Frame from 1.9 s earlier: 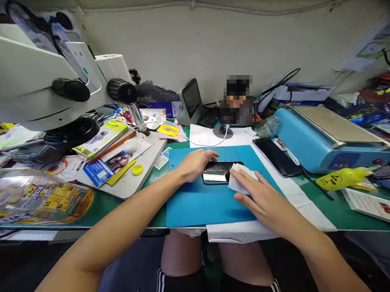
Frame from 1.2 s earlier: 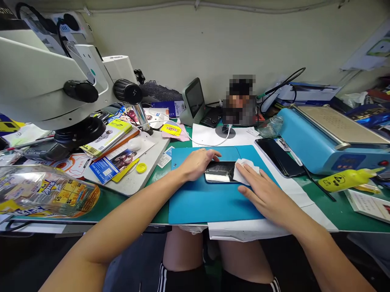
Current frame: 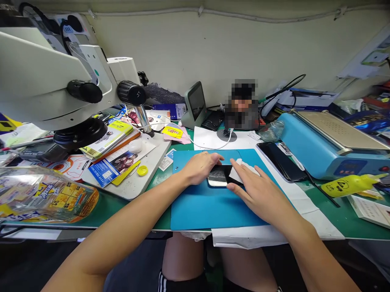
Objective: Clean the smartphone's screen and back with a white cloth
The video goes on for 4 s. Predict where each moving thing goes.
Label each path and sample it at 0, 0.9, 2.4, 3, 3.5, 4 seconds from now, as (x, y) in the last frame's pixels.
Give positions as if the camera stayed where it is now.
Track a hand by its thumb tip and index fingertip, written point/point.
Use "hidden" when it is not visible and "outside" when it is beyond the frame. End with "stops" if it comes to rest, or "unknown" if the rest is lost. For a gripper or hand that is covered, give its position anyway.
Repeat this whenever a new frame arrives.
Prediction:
white cloth: (241, 171) (244, 184) (247, 186) (242, 186) (241, 188) (238, 184)
left hand: (219, 151)/(226, 161) (220, 151)/(226, 161) (221, 152)/(227, 163) (220, 150)/(226, 163) (218, 147)/(225, 161) (210, 141)/(218, 153)
right hand: (227, 185)/(229, 159) (233, 200)/(236, 167) (238, 201)/(236, 172) (231, 204)/(238, 167) (231, 208)/(235, 170) (226, 205)/(227, 170)

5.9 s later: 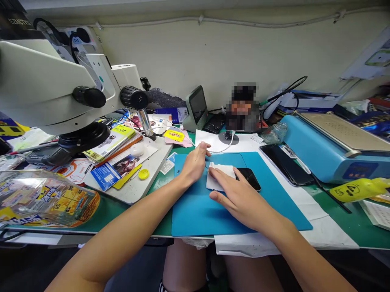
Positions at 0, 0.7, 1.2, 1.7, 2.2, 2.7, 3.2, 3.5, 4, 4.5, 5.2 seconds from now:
white cloth: (221, 177) (223, 189) (223, 188) (221, 178) (251, 179) (224, 177) (226, 179) (231, 187) (228, 175) (241, 185) (245, 184)
left hand: (203, 140)/(213, 147) (204, 140)/(215, 151) (203, 140)/(215, 152) (203, 140)/(215, 152) (204, 141)/(215, 153) (204, 141)/(216, 153) (205, 141)/(216, 153) (204, 141)/(216, 153) (205, 141)/(216, 153) (209, 144)/(217, 156) (247, 190)/(240, 180)
right hand: (209, 194)/(207, 168) (210, 220)/(210, 182) (209, 217)/(209, 181) (208, 198)/(207, 170) (242, 197)/(241, 171) (204, 204)/(209, 171) (213, 202)/(212, 173) (219, 216)/(217, 179) (217, 197)/(216, 169) (240, 196)/(228, 188) (250, 173)/(242, 173)

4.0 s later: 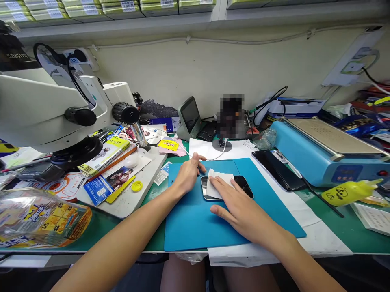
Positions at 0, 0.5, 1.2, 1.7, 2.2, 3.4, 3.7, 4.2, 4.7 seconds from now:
white cloth: (219, 183) (232, 193) (234, 192) (225, 188) (229, 191) (222, 187) stops
yellow squeeze bottle: (349, 193) (349, 193) (349, 193) (349, 193) (349, 193) (248, 194) (246, 193) (242, 191) (246, 192)
left hand: (195, 151)/(208, 162) (198, 153)/(209, 164) (235, 199)/(230, 188) (220, 179)/(211, 186) (221, 190)/(222, 186) (222, 194)/(221, 177) (222, 195)/(221, 177) stops
right hand: (209, 207)/(208, 177) (231, 204)/(220, 197) (238, 181)/(232, 181) (248, 188)/(241, 180) (361, 196)/outside (240, 197)/(234, 180) stops

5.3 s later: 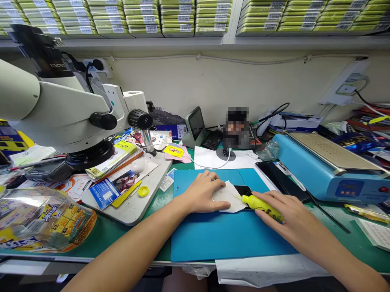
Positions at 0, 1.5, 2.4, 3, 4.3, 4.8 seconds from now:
yellow squeeze bottle: (263, 208) (259, 211) (262, 210) (272, 211) hidden hidden
left hand: (231, 207)/(228, 187) (231, 208)/(229, 186) (230, 209)/(228, 186) (230, 209)/(228, 186) (224, 191)/(224, 186) (222, 189)/(222, 184)
right hand: (256, 209)/(249, 193) (252, 211)/(242, 195) (254, 214)/(246, 196) (264, 214)/(258, 196) unknown

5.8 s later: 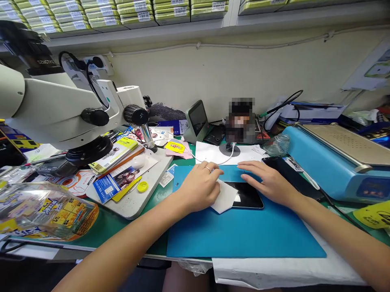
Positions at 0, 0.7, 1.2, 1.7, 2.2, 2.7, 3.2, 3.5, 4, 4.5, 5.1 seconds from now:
white cloth: (224, 196) (222, 194) (223, 200) (221, 202) (217, 198) (219, 195) (218, 192) (223, 201) (226, 204) (231, 204) (233, 199)
left hand: (218, 183)/(224, 177) (243, 224)/(227, 189) (241, 225)/(227, 191) (243, 226)/(223, 193) (241, 217)/(219, 189) (241, 212)/(221, 186) (241, 207)/(220, 183) (246, 215)/(226, 188) (249, 223)/(229, 192) (257, 225)/(236, 193) (263, 217)/(238, 188)
right hand: (243, 176)/(235, 168) (251, 202)/(240, 177) (255, 201)/(241, 176) (257, 213)/(239, 179) (256, 211)/(237, 178) stops

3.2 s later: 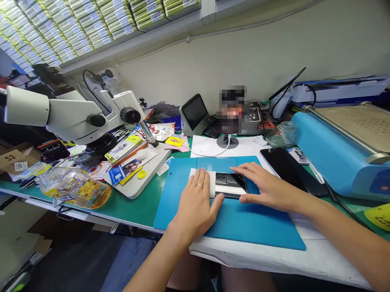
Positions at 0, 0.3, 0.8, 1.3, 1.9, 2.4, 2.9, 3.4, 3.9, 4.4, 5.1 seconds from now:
white cloth: (205, 182) (208, 190) (210, 192) (214, 193) (218, 188) (221, 190) (227, 193) (230, 196) (234, 198) (237, 199) (225, 182)
left hand: (224, 196)/(209, 174) (227, 203)/(213, 178) (229, 210)/(216, 182) (235, 212)/(222, 183) (243, 206)/(225, 179) (247, 209)/(229, 180) (255, 214)/(234, 183) (257, 217)/(239, 186) (263, 219)/(243, 187) (269, 223)/(247, 189) (245, 197)/(229, 173)
right hand: (238, 200)/(226, 168) (238, 200)/(226, 168) (238, 200)/(226, 168) (238, 201)/(226, 169) (238, 199)/(226, 168) (238, 198)/(226, 168) (244, 188)/(228, 165) (249, 197)/(235, 175) (253, 180)/(241, 174) (252, 179)/(240, 174) (250, 178)/(239, 173)

